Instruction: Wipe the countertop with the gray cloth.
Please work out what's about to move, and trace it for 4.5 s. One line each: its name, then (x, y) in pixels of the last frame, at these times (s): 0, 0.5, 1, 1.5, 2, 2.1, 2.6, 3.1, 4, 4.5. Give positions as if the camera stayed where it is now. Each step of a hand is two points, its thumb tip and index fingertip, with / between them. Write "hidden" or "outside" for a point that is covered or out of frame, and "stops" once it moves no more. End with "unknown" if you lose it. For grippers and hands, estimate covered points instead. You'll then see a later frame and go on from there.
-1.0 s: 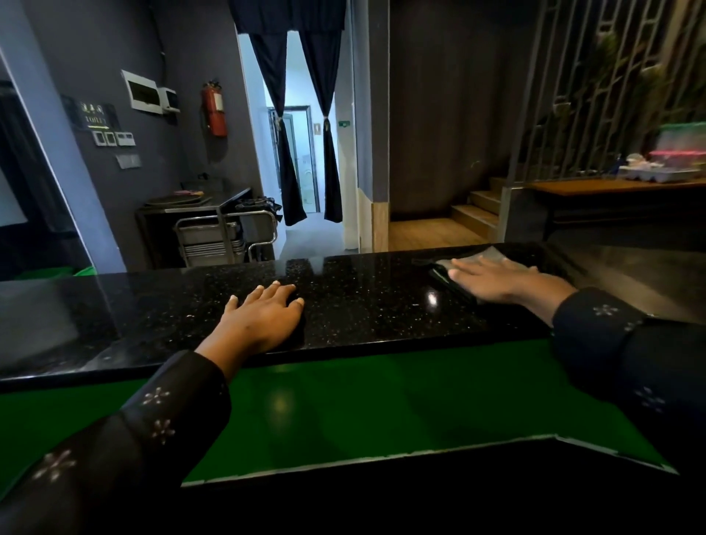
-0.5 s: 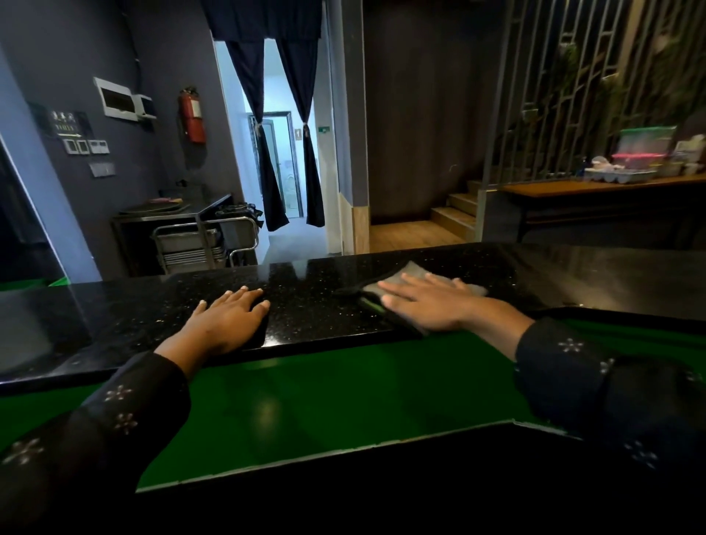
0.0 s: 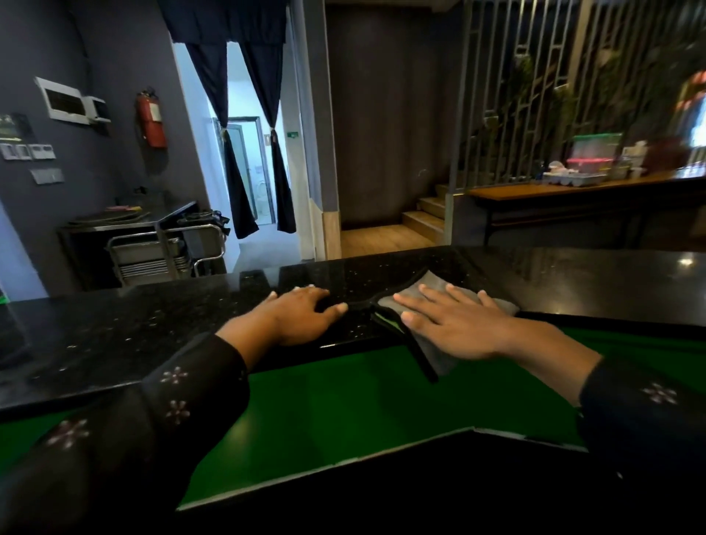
gray cloth: (437, 314) (427, 263) (408, 253) (426, 249) (397, 290) (424, 296) (385, 291) (330, 272) (286, 287) (242, 333)
left hand: (344, 304)/(328, 288) (357, 299)/(340, 279) (358, 300)/(341, 279) (358, 299)/(342, 279) (338, 289)/(334, 278) (341, 285)/(338, 275) (314, 283)/(302, 278) (225, 312)/(206, 295) (217, 299)/(207, 296) (137, 320)/(140, 299)
right hand: (404, 312)/(395, 293) (400, 264)/(402, 257) (387, 252)/(395, 248) (406, 248)/(412, 245) (375, 294)/(364, 282) (402, 298)/(388, 284) (350, 296)/(352, 282) (286, 278)/(301, 269) (255, 292)/(260, 279) (192, 334)/(213, 312)

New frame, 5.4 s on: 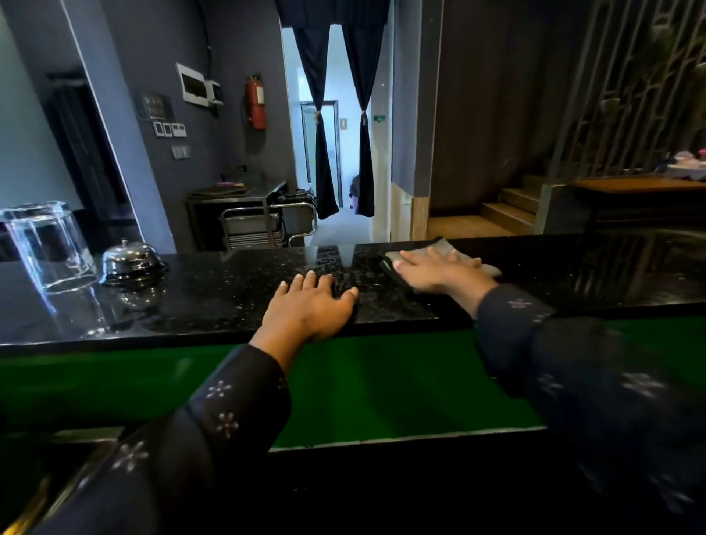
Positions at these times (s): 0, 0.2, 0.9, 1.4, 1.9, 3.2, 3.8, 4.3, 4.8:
gray cloth: (439, 260) (392, 269) (423, 287) (409, 248) (285, 273) (306, 324) (200, 309) (68, 310) (72, 303)
left hand: (354, 289)/(330, 273) (348, 288)/(329, 272) (349, 289)/(330, 273) (214, 293)/(192, 282) (203, 290)/(190, 276) (266, 311)/(249, 297) (146, 290)/(110, 281) outside/(14, 266) (6, 295)/(33, 286)
right hand: (394, 260)/(402, 252) (349, 272)/(355, 259) (377, 288)/(379, 271) (371, 247)/(385, 242) (238, 281)/(252, 266) (328, 315)/(347, 300) (237, 276)/(238, 273) (115, 293)/(123, 253) (105, 292)/(103, 278)

